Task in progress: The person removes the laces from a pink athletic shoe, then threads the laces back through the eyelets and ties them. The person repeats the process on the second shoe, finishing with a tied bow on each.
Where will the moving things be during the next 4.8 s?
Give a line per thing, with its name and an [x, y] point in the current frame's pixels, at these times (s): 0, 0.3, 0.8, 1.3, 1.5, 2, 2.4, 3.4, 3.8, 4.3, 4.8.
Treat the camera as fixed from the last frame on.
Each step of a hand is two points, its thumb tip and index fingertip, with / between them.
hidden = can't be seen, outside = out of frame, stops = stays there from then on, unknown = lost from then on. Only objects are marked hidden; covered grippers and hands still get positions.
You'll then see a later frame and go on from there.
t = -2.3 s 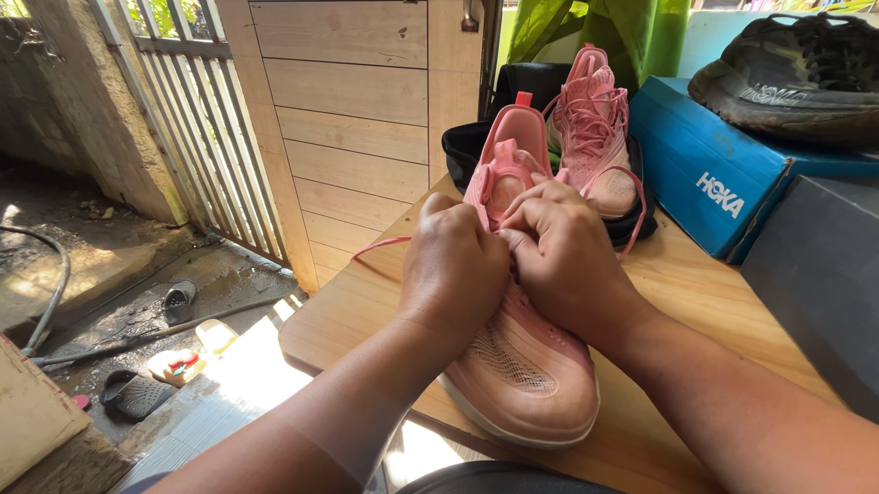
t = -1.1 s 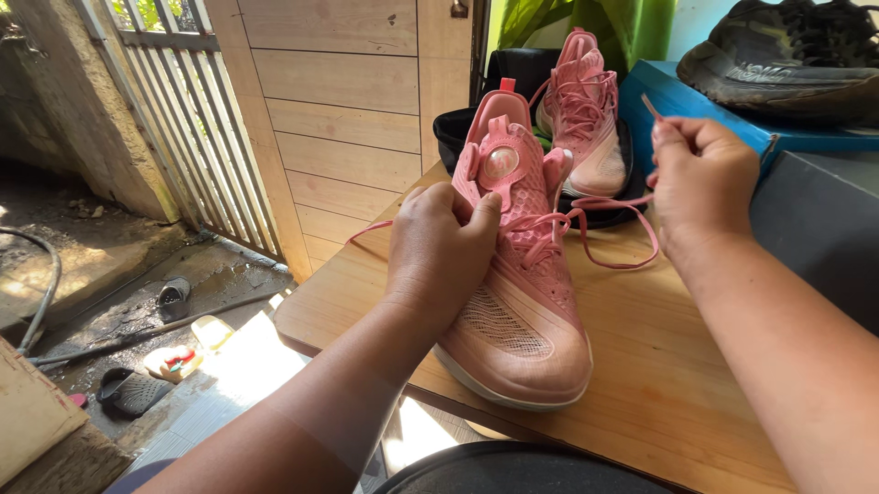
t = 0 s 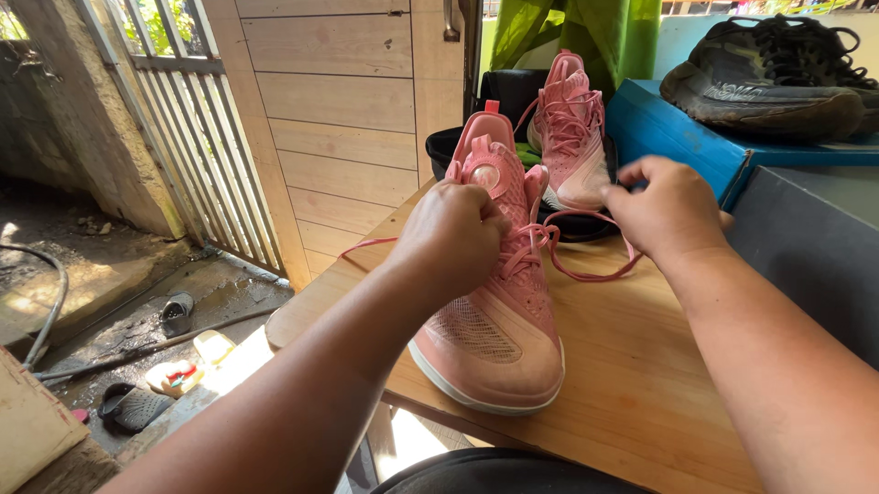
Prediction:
pink athletic shoe: [501, 268] [498, 268] [487, 272] [496, 269] [488, 272] stops
pink shoelace: [533, 240] [516, 240] [503, 247] [521, 252] [506, 251] [495, 245] [495, 246] [489, 241] [481, 242] [489, 244] [469, 239]
left hand: [505, 221]/[491, 223] [470, 217]/[464, 226] [425, 204]/[441, 222] [509, 223]/[502, 198] [478, 225]/[475, 221] [416, 195]/[413, 175] [478, 225]/[474, 214] [393, 169]/[390, 168] [395, 188]/[384, 155] [450, 226]/[446, 222] [315, 212]/[311, 217]
right hand: [605, 193]/[622, 183] [550, 223]/[527, 200] [562, 213]/[548, 210] [565, 189]/[561, 177] [569, 196]/[573, 191] [582, 183]/[575, 197] [538, 283]/[549, 302] [566, 190]/[569, 195] [563, 186]/[569, 193] [593, 176]/[577, 188] [597, 176]/[584, 188]

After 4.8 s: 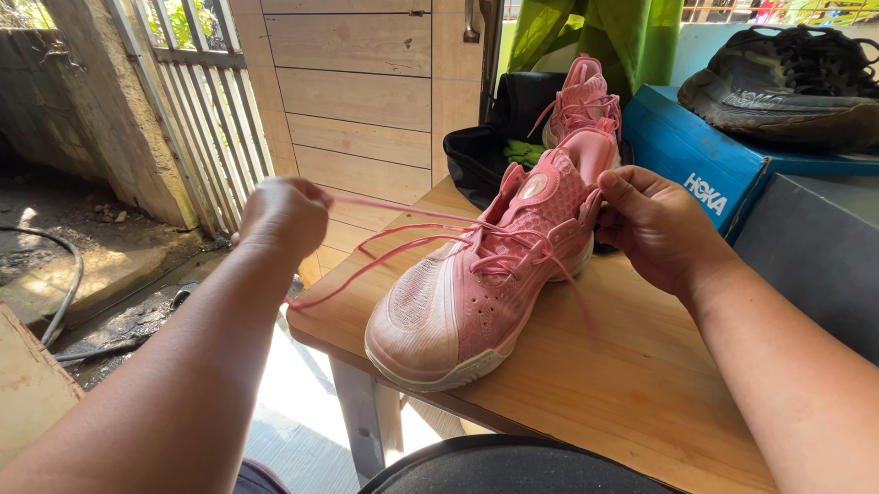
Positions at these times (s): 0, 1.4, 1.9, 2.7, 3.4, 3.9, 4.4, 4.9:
pink athletic shoe: [496, 262] [496, 271] [491, 271] [508, 271] [507, 267] [510, 258] [542, 258] [540, 246]
pink shoelace: [483, 233] [523, 255] [523, 252] [529, 255] [530, 252] [493, 264] [486, 241] [520, 240]
left hand: [333, 201]/[329, 206] [517, 251]/[515, 239] [523, 246]/[506, 229] [532, 242]/[516, 239] [535, 242]/[522, 244] [505, 213]/[500, 216] [382, 214]/[379, 219] [597, 427]/[599, 311]
right hand: [615, 174]/[601, 186] [590, 182]/[594, 174] [556, 267]/[529, 235] [553, 262]/[548, 250] [562, 269]/[545, 252] [558, 276]/[568, 268] [595, 221]/[582, 226] [555, 228]/[553, 225]

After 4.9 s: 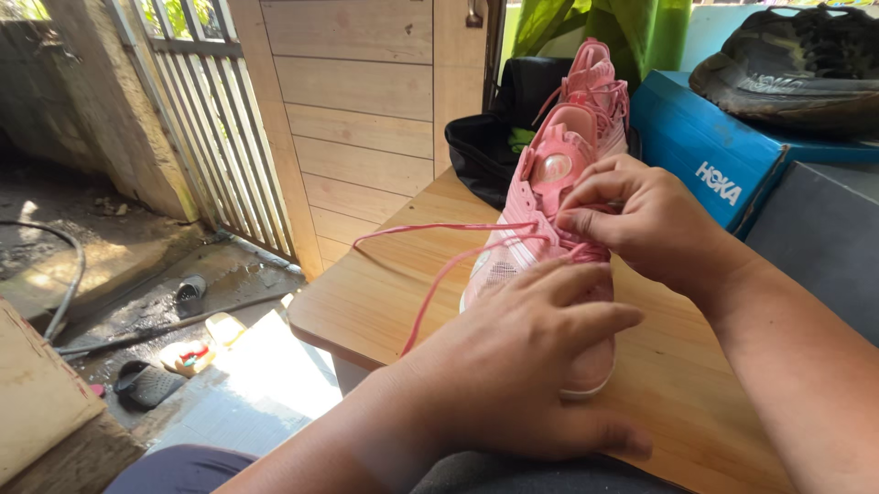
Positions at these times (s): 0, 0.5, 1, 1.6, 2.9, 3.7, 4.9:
pink athletic shoe: [549, 240] [548, 236] [547, 243] [546, 242] [547, 242] [549, 243] [563, 266]
pink shoelace: [529, 233] [551, 225] [539, 235] [549, 228] [544, 227] [546, 231] [571, 229]
left hand: [613, 430]/[614, 309] [589, 402]/[598, 293] [554, 399]/[573, 300] [550, 399]/[563, 304] [552, 398]/[564, 305] [554, 399]/[567, 306] [557, 238]/[527, 232]
right hand: [565, 222]/[563, 218] [666, 147]/[654, 159] [573, 201]/[580, 172] [647, 150]/[665, 132] [584, 192]/[593, 184] [572, 210]/[578, 204] [553, 232]/[552, 219]

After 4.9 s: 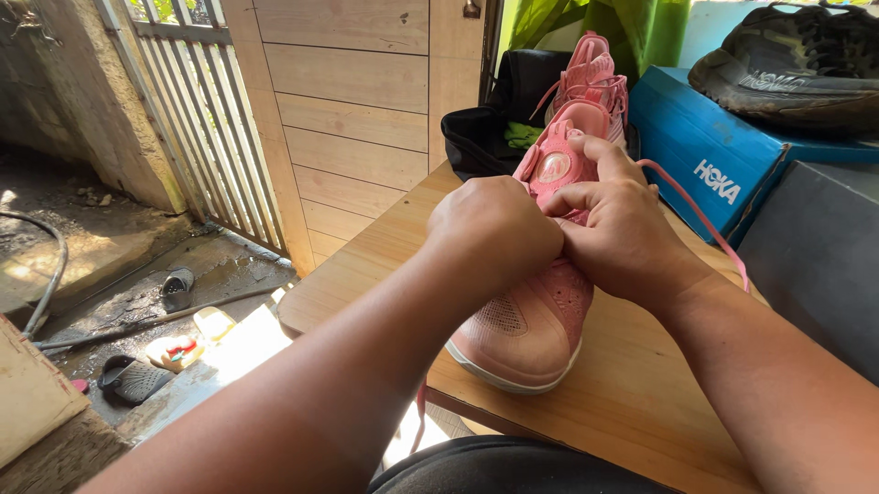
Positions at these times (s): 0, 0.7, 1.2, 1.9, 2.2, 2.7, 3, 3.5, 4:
pink athletic shoe: [552, 263] [544, 252] [540, 244] [515, 233] [493, 240] stops
pink shoelace: [560, 226] [558, 250] [551, 245] [529, 230] [514, 238] [508, 234] [490, 228] [494, 226] [483, 224]
left hand: [546, 235]/[517, 229] [518, 217]/[498, 229] [505, 228]/[499, 230] [477, 214]/[478, 215] [476, 218]/[469, 200] [457, 213]/[457, 211] [409, 205]/[404, 192] [464, 214]/[469, 196] [440, 196]/[441, 198]
right hand: [542, 228]/[541, 216] [577, 193]/[570, 200] [748, 156]/[781, 120] [609, 186]/[602, 176] [599, 195]/[584, 173] [604, 189]/[593, 188] [601, 192]/[590, 188] [598, 214]/[590, 187] [612, 203]/[591, 184]

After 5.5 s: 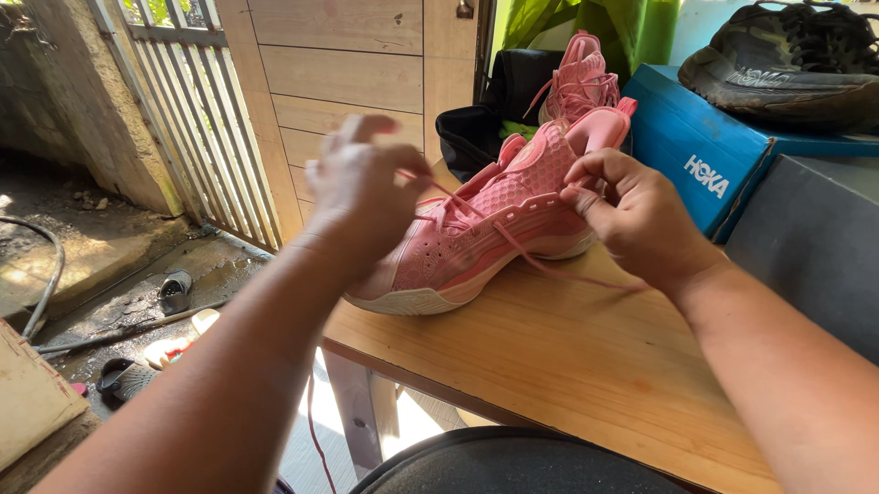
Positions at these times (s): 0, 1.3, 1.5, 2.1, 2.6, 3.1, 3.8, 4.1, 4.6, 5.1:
pink shoelace: [470, 214] [427, 216] [425, 214] [464, 217] [441, 210] [472, 225] [471, 222] [446, 206] [420, 259] [441, 266]
left hand: [427, 186]/[425, 186] [273, 201]/[273, 208] [283, 207]/[280, 205] [435, 200]/[438, 201] [419, 186]/[423, 172] [470, 218]/[458, 216] [461, 206]/[458, 211] [432, 174]/[434, 182] [295, 224]/[277, 224] [415, 271]/[403, 284]
right hand: [567, 194]/[565, 186] [592, 183]/[572, 180] [590, 180]/[571, 178] [584, 184]/[574, 188] [543, 186]/[545, 167] [503, 244]/[498, 213] [503, 250]/[502, 226] [517, 233]/[508, 224] [567, 171]/[581, 161] [548, 197]/[564, 159]

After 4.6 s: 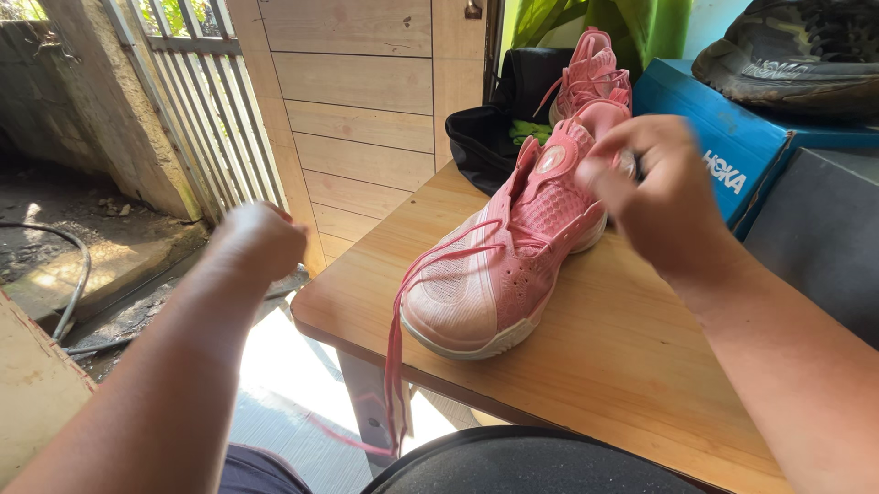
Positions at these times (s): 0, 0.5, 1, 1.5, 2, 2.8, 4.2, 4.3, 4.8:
pink shoelace: [433, 261] [455, 268] [523, 276] [529, 267] [525, 271] [526, 269] [529, 243] [536, 237] [519, 265]
left hand: [309, 228]/[291, 227] [429, 273]/[416, 286] [475, 289]/[451, 253] [508, 357]/[487, 293] [506, 351]/[483, 288] [505, 353]/[482, 291] [506, 351]/[479, 286] stops
right hand: [581, 170]/[596, 160] [562, 197]/[578, 158] [545, 221]/[526, 209] [561, 197]/[563, 194] [541, 221]/[541, 219] [539, 222]/[530, 219] [568, 183]/[570, 180] [607, 142]/[613, 142] [531, 220]/[524, 222]

